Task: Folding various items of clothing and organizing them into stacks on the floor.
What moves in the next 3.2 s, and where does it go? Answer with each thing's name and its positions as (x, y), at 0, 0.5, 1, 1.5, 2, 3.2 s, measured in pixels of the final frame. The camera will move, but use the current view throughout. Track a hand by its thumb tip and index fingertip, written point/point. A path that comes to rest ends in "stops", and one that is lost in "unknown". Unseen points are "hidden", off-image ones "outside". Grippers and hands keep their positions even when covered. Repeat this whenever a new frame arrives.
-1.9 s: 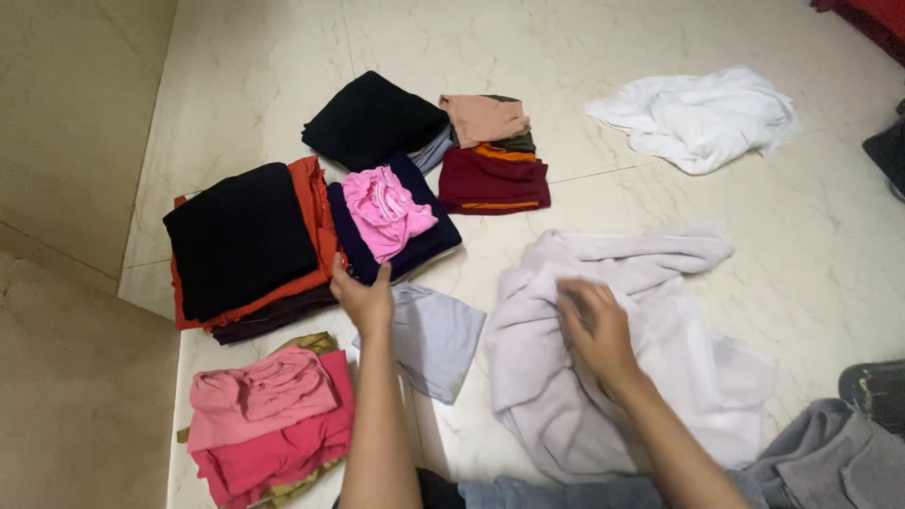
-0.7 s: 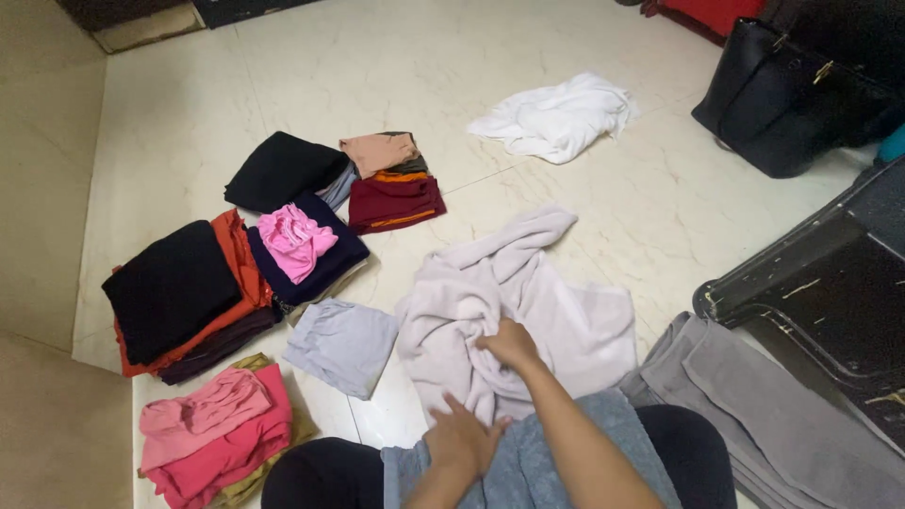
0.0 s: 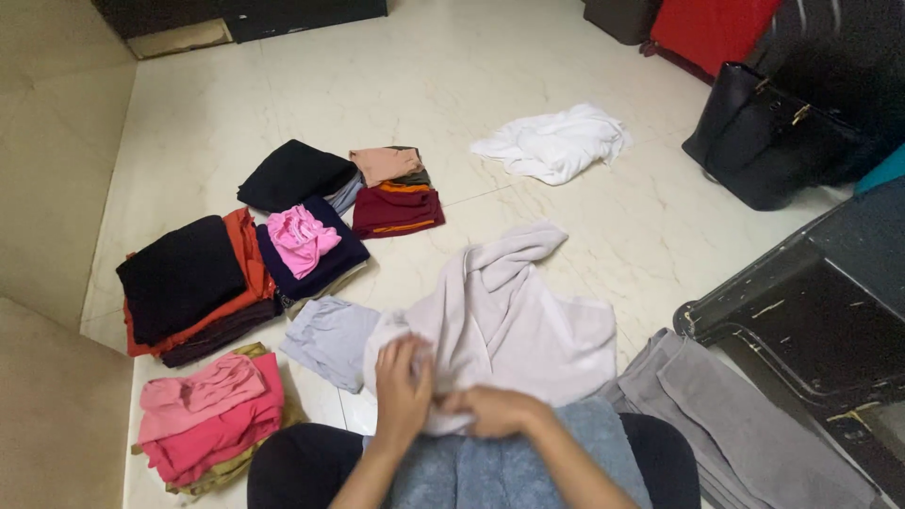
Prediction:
pale pinkish-grey towel: (495, 332) (476, 347) (488, 300) (538, 148) (527, 280) (543, 290)
left hand: (433, 364)/(428, 346) (424, 343)/(420, 337) (436, 161)/(424, 163) (393, 145)/(391, 136) (388, 339)/(352, 348) (499, 343)/(514, 336)
right hand: (471, 430)/(438, 402) (447, 405)/(447, 397) (551, 245)/(558, 253) (706, 213)/(708, 189) (621, 383)/(601, 367) (593, 308)/(601, 305)

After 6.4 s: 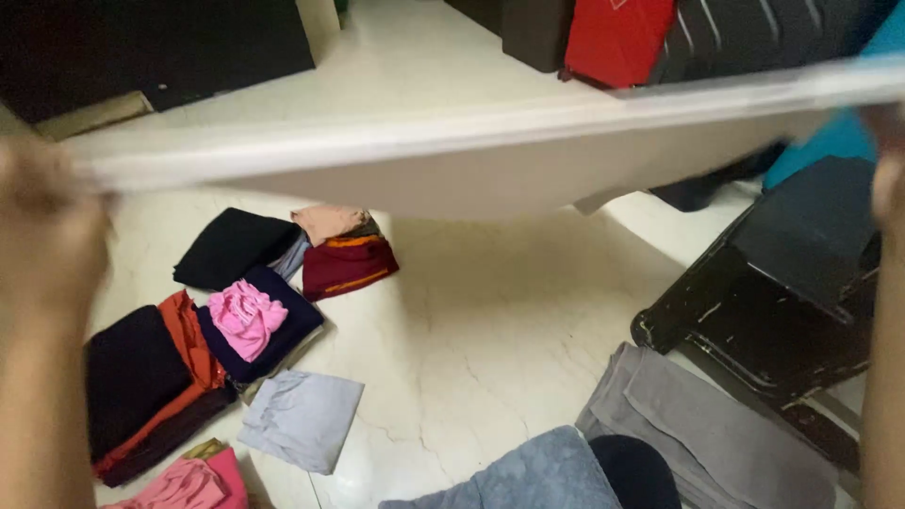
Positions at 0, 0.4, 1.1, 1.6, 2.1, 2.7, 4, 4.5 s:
pale pinkish-grey towel: (474, 153) (473, 340) (470, 365) (485, 333) (466, 338) (467, 352) (426, 347) (474, 328)
left hand: (81, 200)/(75, 194) (287, 455)/(298, 435) (193, 463)/(190, 454) (295, 284)/(287, 286) (414, 383)/(396, 348) (584, 424)/(569, 379) (343, 395)/(325, 422) (526, 384)/(517, 357)

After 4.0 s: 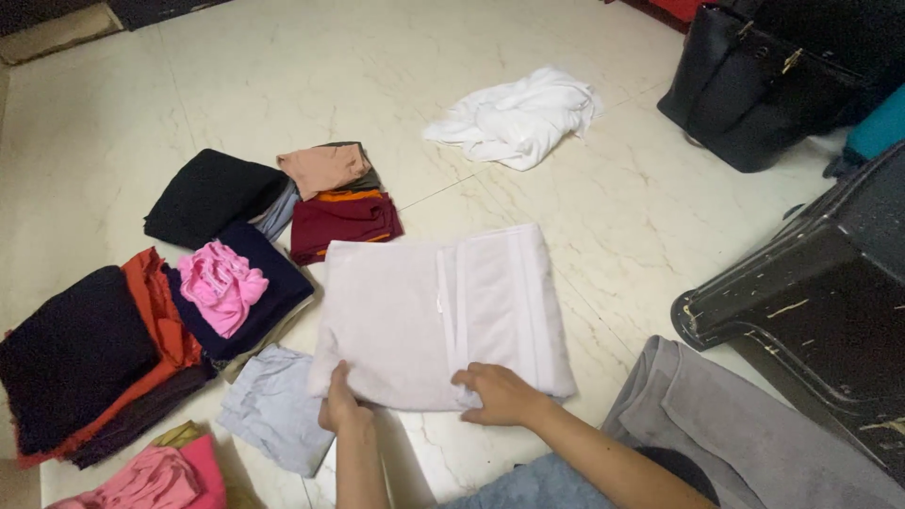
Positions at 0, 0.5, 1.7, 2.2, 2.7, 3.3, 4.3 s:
pale pinkish-grey towel: (441, 318) (497, 300) (597, 264) (646, 240) (641, 226) stops
white cloth: (515, 117) (515, 117) (515, 117) (509, 121) (477, 255) (467, 325) (461, 317)
left hand: (345, 362)/(325, 388) (557, 373)/(548, 342) (518, 245)/(517, 229) (517, 189)/(520, 182) (430, 378)/(427, 372) (496, 440)/(500, 396) (428, 384)/(439, 369)
right hand: (467, 406)/(457, 379) (575, 286)/(526, 293) (538, 334)/(563, 273) (579, 306)/(585, 283) (519, 295)/(516, 280) (503, 350)/(500, 351) (548, 274)/(539, 275)

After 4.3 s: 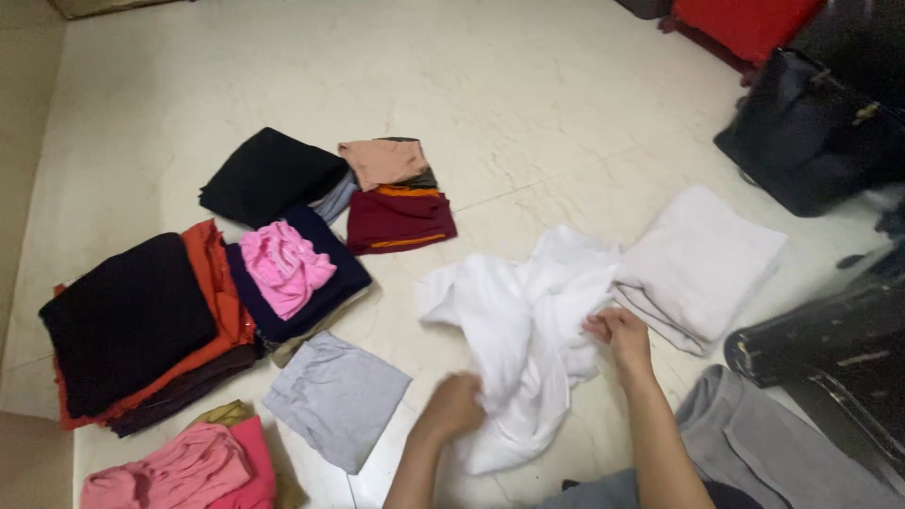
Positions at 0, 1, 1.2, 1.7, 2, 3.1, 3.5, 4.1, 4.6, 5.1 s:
white cloth: (516, 339) (537, 363) (550, 357) (554, 361) (560, 363) (647, 164) (593, 108) (580, 264) (555, 415) (552, 451)
left hand: (472, 404)/(483, 389) (446, 370)/(444, 349) (419, 346)/(423, 332) (430, 361)/(428, 355) (426, 371)/(426, 363) (270, 1)/(314, 37) outside (274, 192)/(274, 204) (385, 363)/(448, 362) (389, 378)/(432, 372)
right hand: (607, 309)/(597, 308) (611, 339)/(593, 325) (655, 361)/(662, 351) (608, 366)/(611, 354) (667, 346)/(651, 344) unknown

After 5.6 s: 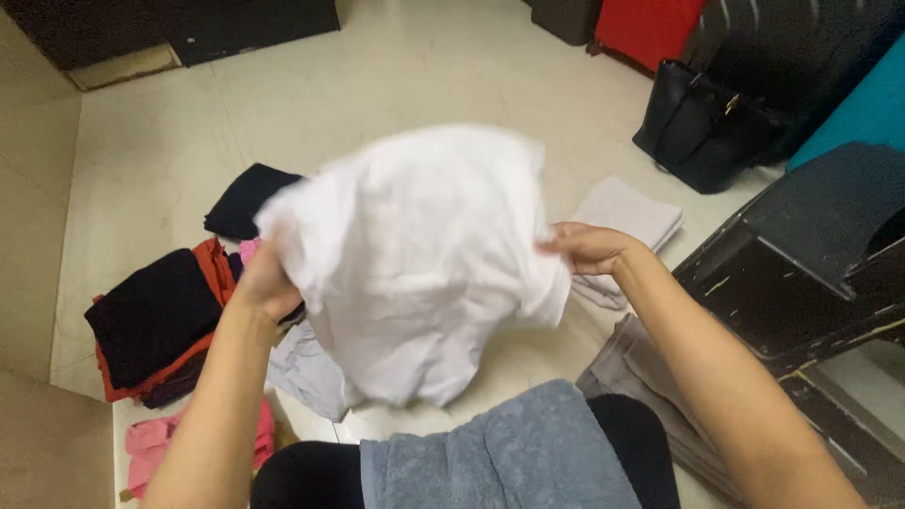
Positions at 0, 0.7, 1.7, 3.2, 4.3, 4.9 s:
white cloth: (417, 262) (446, 164) (458, 176) (439, 292) (468, 326) (415, 343)
left hand: (279, 210)/(325, 205) outside outside (291, 316)/(297, 325) (448, 355)/(453, 341) (402, 353)/(400, 344)
right hand: (548, 215)/(528, 220) outside (670, 5)/outside (588, 289)/(581, 291) (552, 310)/(563, 277) (409, 378)/(411, 354)

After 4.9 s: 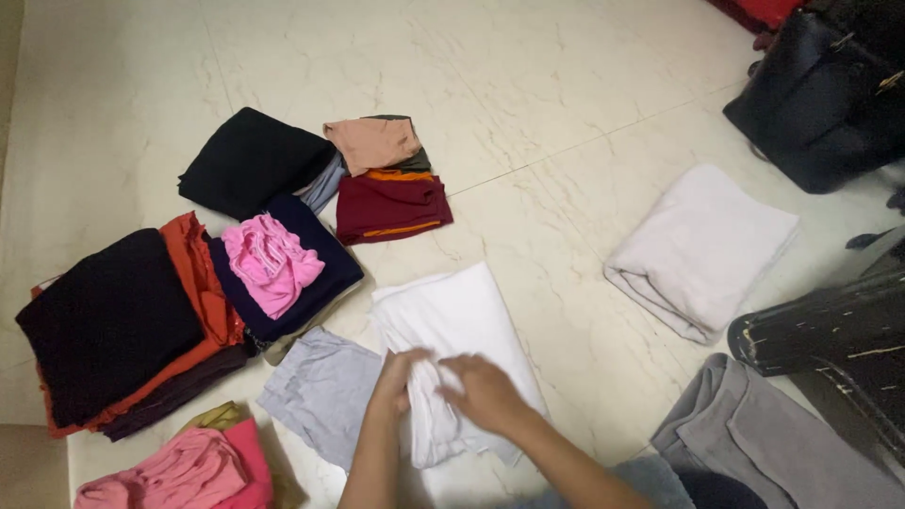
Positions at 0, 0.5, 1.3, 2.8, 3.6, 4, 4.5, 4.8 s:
white cloth: (455, 361) (465, 359) (755, 188) (638, 229) stops
folded light blue-grey garment: (322, 393) (322, 393) hidden (361, 366) (100, 390) (237, 447) (219, 471) (216, 479)
left hand: (427, 351)/(423, 334) (441, 356)/(383, 312) (672, 169)/(689, 111) (354, 420)/(321, 372) outside outside (202, 488)/(165, 469) (238, 353)/(234, 298)
right hand: (439, 393)/(442, 361) (499, 378)/(489, 322) (773, 239)/(815, 188) (377, 415)/(366, 401) (97, 377)/(69, 382) (300, 442)/(272, 455) (280, 412)/(256, 400) (314, 387)/(301, 385)

